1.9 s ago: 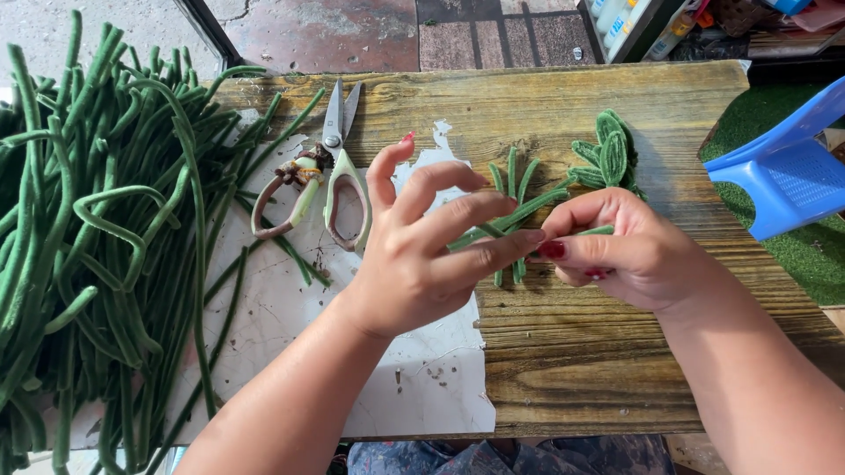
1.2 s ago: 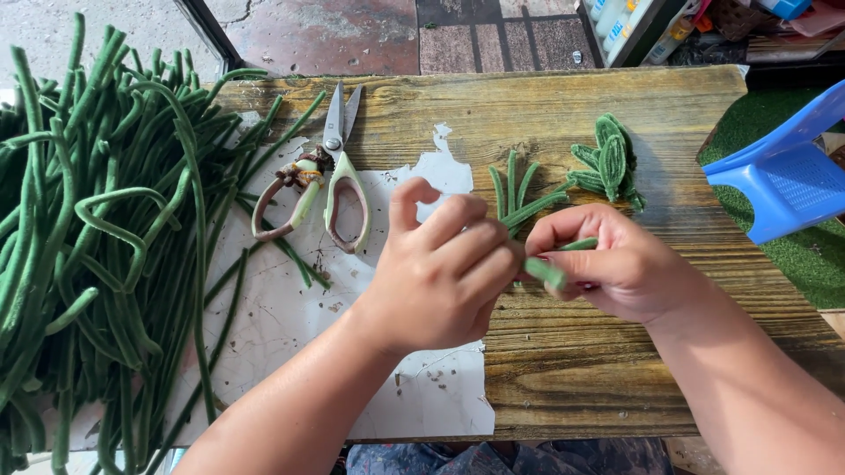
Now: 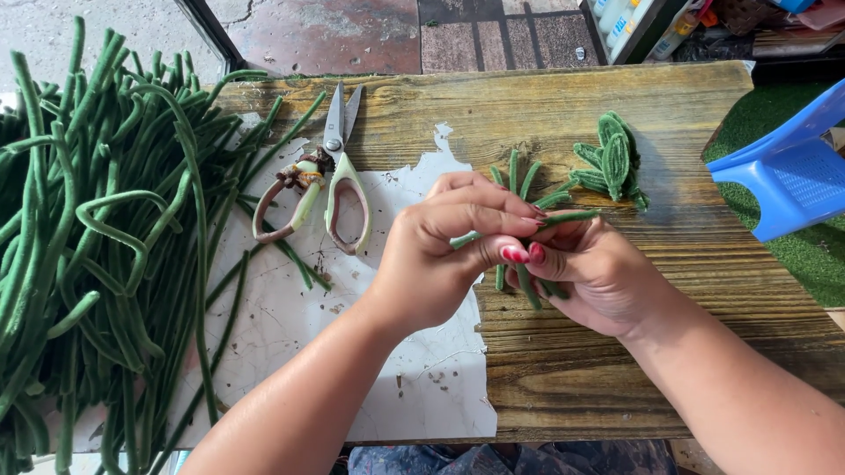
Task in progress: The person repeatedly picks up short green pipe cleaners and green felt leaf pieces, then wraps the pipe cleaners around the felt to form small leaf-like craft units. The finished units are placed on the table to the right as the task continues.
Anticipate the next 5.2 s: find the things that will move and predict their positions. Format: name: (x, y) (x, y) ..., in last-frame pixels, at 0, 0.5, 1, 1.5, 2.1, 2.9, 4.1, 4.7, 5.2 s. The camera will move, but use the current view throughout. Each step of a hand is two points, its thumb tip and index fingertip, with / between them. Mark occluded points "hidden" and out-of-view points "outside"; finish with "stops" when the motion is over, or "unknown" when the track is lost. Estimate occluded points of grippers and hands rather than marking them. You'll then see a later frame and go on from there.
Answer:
green pipe cleaner bunch (leaf): (528, 240) (523, 266) (520, 239) (519, 243) (528, 250) (542, 255) (599, 225) (597, 220) (571, 226)
left hand: (519, 252)/(530, 233) (522, 231)/(519, 233) (516, 252)/(512, 201) (497, 248)/(509, 220) (548, 270)/(533, 299) (529, 294)/(517, 330) (540, 244)/(545, 211) (530, 246)/(539, 227) (515, 258)/(505, 267)
right hand: (531, 257)/(513, 239) (524, 254)/(503, 210) (518, 225)/(518, 224) (524, 226)/(530, 241) (532, 234)/(549, 232) (513, 253)/(539, 300) (560, 202)/(567, 257) (561, 201)/(549, 240) (533, 226)/(551, 264)

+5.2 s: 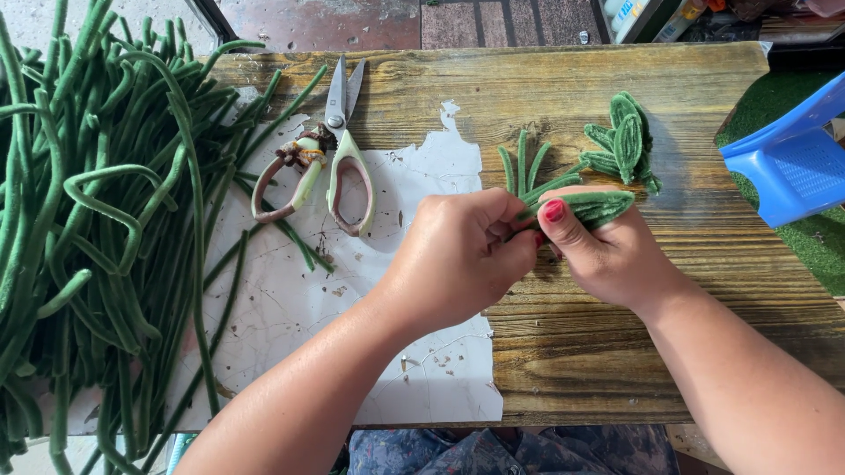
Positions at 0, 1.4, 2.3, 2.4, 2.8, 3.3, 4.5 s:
green pipe cleaner bunch (leaf): (584, 210) (585, 212) (596, 208) (601, 201) (608, 201) (605, 194) (619, 189)
left hand: (524, 242)/(514, 251) (519, 221)/(533, 223) (523, 238)/(541, 235) (549, 244)/(549, 223) (539, 218)/(551, 201) (514, 220)/(539, 209) (544, 226)/(543, 230)
right hand: (545, 208)/(560, 249) (546, 208)/(558, 253) (548, 198)/(582, 247) (552, 186)/(581, 238) (567, 175)/(560, 230) (564, 168)/(563, 214) (587, 169)/(562, 194)

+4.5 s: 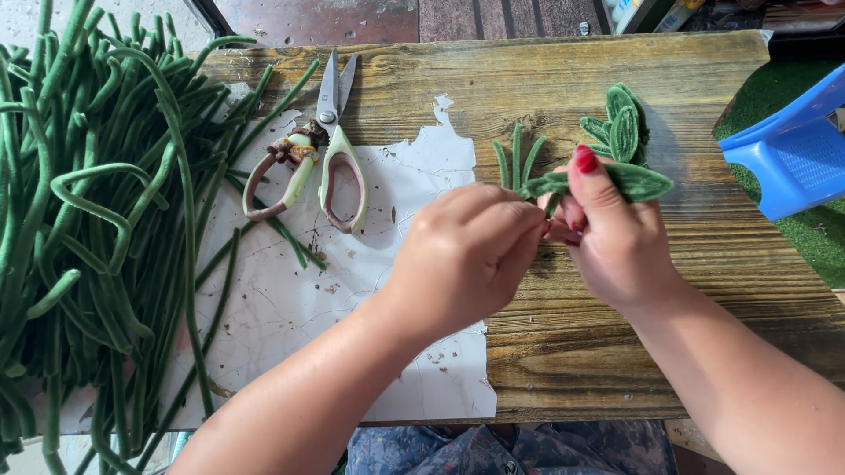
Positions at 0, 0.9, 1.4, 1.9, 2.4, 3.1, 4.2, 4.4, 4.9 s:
green pipe cleaner bunch (leaf): (614, 182) (606, 207) (589, 190) (584, 185) (571, 188) (618, 217) (537, 147) (500, 187) (493, 180)
left hand: (537, 220)/(536, 224) (554, 218)/(532, 245) (526, 208)/(528, 200) (523, 187)/(512, 187) (516, 204)/(523, 202) (548, 257)/(547, 284) (484, 144)/(485, 145) (511, 158)/(493, 204) (507, 167)/(511, 155)
right hand: (582, 162)/(558, 188) (572, 178)/(581, 233) (549, 176)/(572, 224) (543, 170)/(538, 216) (530, 175)/(555, 240) (564, 220)/(561, 265) (525, 195)/(509, 207) (489, 222)/(505, 255) (485, 221)/(499, 248)

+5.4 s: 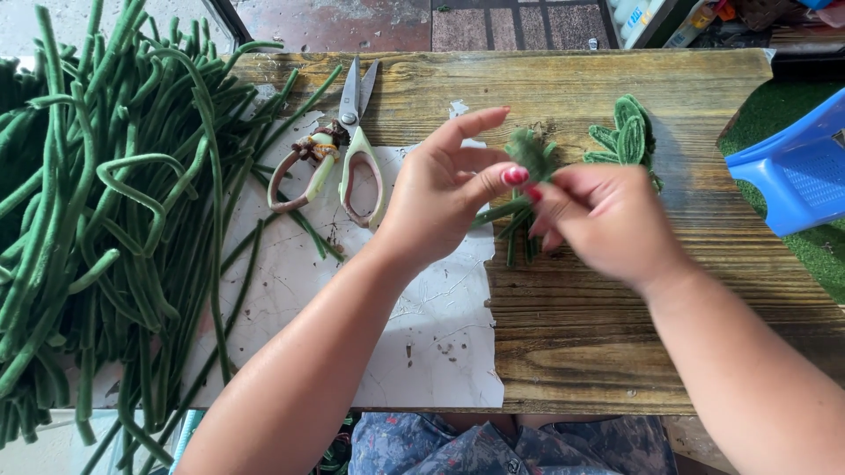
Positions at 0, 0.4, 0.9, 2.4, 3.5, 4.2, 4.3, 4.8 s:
green pipe cleaner bunch (leaf): (531, 158) (635, 137) (630, 144) stops
green pipe cleaner bunch (leaf): (508, 208) (532, 201) (543, 163) (553, 187) (607, 319) (538, 217) (539, 217) (529, 214)
left hand: (520, 174)/(505, 117) (519, 216)/(493, 209) (508, 199)/(499, 206) (495, 192)/(518, 184) (556, 276)/(554, 267) (500, 213)/(495, 194) (492, 206)/(489, 189) (502, 194)/(497, 188)
right hand: (535, 197)/(528, 214) (622, 163)/(662, 194) (539, 180)/(536, 185) (555, 196)/(541, 176) (605, 327)/(612, 349) (536, 256)/(517, 211) (540, 256)/(518, 215) (523, 256)/(509, 213)

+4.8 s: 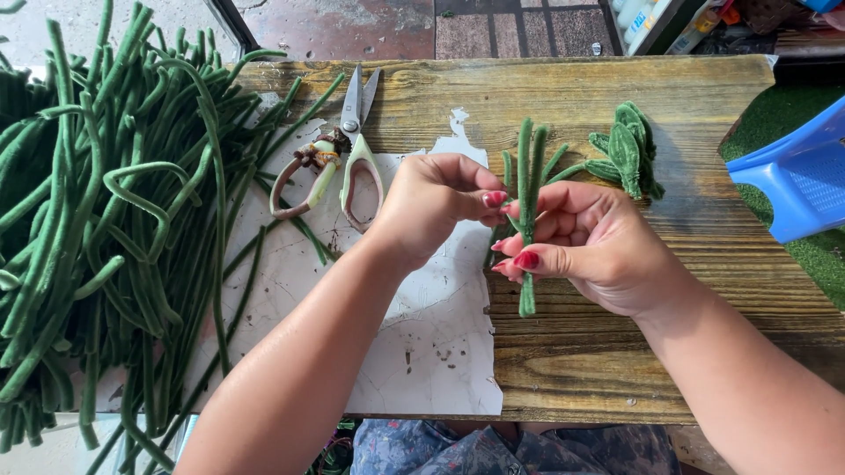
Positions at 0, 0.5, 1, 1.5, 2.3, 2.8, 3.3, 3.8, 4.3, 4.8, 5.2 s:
green pipe cleaner bunch (leaf): (528, 219) (542, 209) (535, 211) (517, 247) (525, 218) (518, 236) (525, 225) (519, 220) (534, 215) (533, 245) (525, 236)
left hand: (502, 199)/(496, 193) (494, 192)/(488, 185) (498, 190)/(490, 182) (495, 176)/(482, 173) (501, 183)/(527, 200) (497, 224)/(492, 237) (509, 201)/(537, 217) (517, 198)/(485, 235) (525, 216)/(535, 194) (524, 211)/(515, 219) (532, 225)/(524, 168)
right hand: (522, 260)/(508, 218) (533, 232)/(512, 200) (541, 238)/(506, 205) (517, 257)/(495, 235) (526, 223)/(518, 212) (521, 243)/(511, 235) (551, 231)/(535, 223) (533, 220)/(525, 219) (544, 222)/(532, 217) (586, 180)/(523, 200) (539, 219)/(557, 184)

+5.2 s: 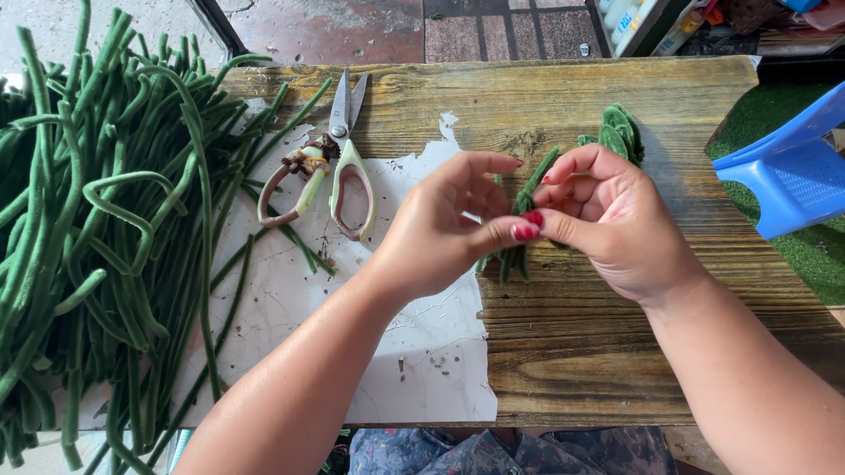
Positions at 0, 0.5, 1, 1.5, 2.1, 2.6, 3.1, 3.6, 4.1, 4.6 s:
green pipe cleaner bunch (leaf): (520, 237) (522, 240) (517, 236) (516, 230) (523, 236) (532, 230) (528, 233) (544, 233) (553, 236) (559, 244)
left hand: (527, 227)/(518, 169) (504, 248)/(520, 191) (524, 254)/(517, 192) (511, 254)/(525, 186) (514, 233)/(479, 260) (549, 238)/(554, 259) (541, 246)/(534, 278) (532, 270)/(528, 307) (545, 276)/(530, 317) (537, 228)/(528, 220)
right hand: (533, 220)/(551, 185) (528, 219)/(527, 204) (527, 221)/(525, 205) (524, 215)/(528, 230) (530, 224)/(538, 240) (535, 207)/(539, 205) (532, 206)/(544, 220) (539, 203)/(547, 249) (532, 218)/(547, 275) (542, 228)/(553, 280)

